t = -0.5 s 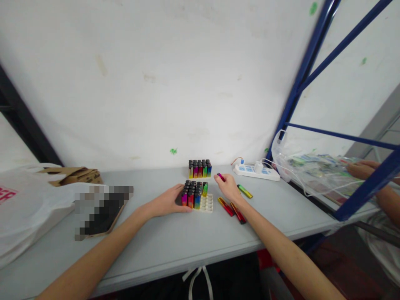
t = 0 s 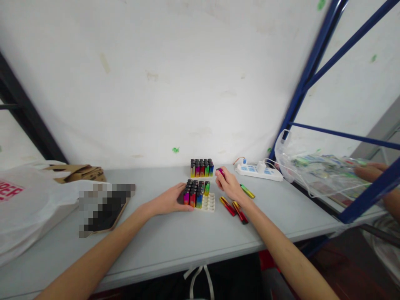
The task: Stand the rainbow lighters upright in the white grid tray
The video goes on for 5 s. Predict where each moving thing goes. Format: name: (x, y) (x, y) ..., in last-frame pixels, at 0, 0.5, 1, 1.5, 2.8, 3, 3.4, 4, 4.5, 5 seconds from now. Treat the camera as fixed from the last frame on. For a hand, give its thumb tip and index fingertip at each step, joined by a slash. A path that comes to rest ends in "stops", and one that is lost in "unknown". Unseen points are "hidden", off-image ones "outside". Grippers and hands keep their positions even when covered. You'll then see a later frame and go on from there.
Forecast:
pink and gold lighter: (221, 172) (210, 188) (207, 190) stops
silver and gold lighter: hidden hidden hidden hidden (219, 173) (220, 173) (227, 176) (229, 175) (226, 176) (219, 183)
right hand: (216, 173)/(217, 179) (208, 185)/(214, 190) (211, 181)/(218, 189) (230, 191)/(232, 190) (221, 174)/(218, 166) (220, 174)/(217, 172) (220, 171)/(224, 172) (227, 168)/(232, 178) (224, 168)/(228, 179) unknown

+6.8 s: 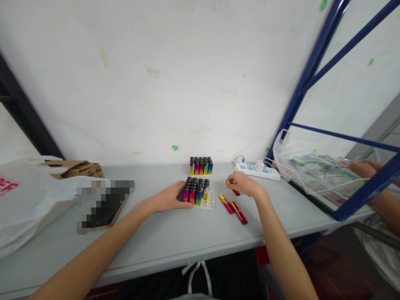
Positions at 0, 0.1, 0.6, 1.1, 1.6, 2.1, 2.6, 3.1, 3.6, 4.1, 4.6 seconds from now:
red and gold lighter: (233, 187) (229, 182) (225, 170) (221, 170) (221, 172) (216, 179) (208, 194) (207, 194) stops
green and gold lighter: hidden (248, 192) (248, 192) (248, 192) (248, 192) (248, 192) (248, 192) (248, 192) (248, 192) (241, 179) (226, 167)
right hand: (229, 187)/(228, 187) (225, 179)/(228, 181) (222, 170)/(220, 164) (213, 169)/(220, 178) (215, 171)/(222, 179) (212, 175)/(219, 183) (208, 193)/(214, 189) (205, 196)/(210, 191) (246, 178)/(246, 176) (239, 183)/(237, 181) (219, 166)/(224, 177)

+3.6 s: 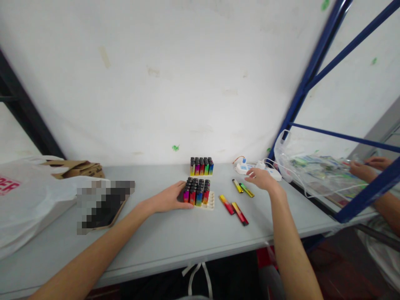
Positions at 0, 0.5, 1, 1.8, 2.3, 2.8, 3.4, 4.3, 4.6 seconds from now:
green and gold lighter: (247, 190) (241, 180) (227, 168) (221, 174) (220, 174) (212, 199) (206, 198) stops
silver and gold lighter: (237, 186) (237, 186) (237, 186) hidden hidden hidden hidden (226, 168) (224, 168)
right hand: (247, 178)/(247, 176) (239, 184)/(238, 181) (219, 166)/(225, 177) (214, 174)/(224, 180) (212, 175)/(217, 181) (212, 195)/(216, 196) (205, 200)/(214, 196) (224, 171)/(223, 173) (217, 167)/(228, 178)

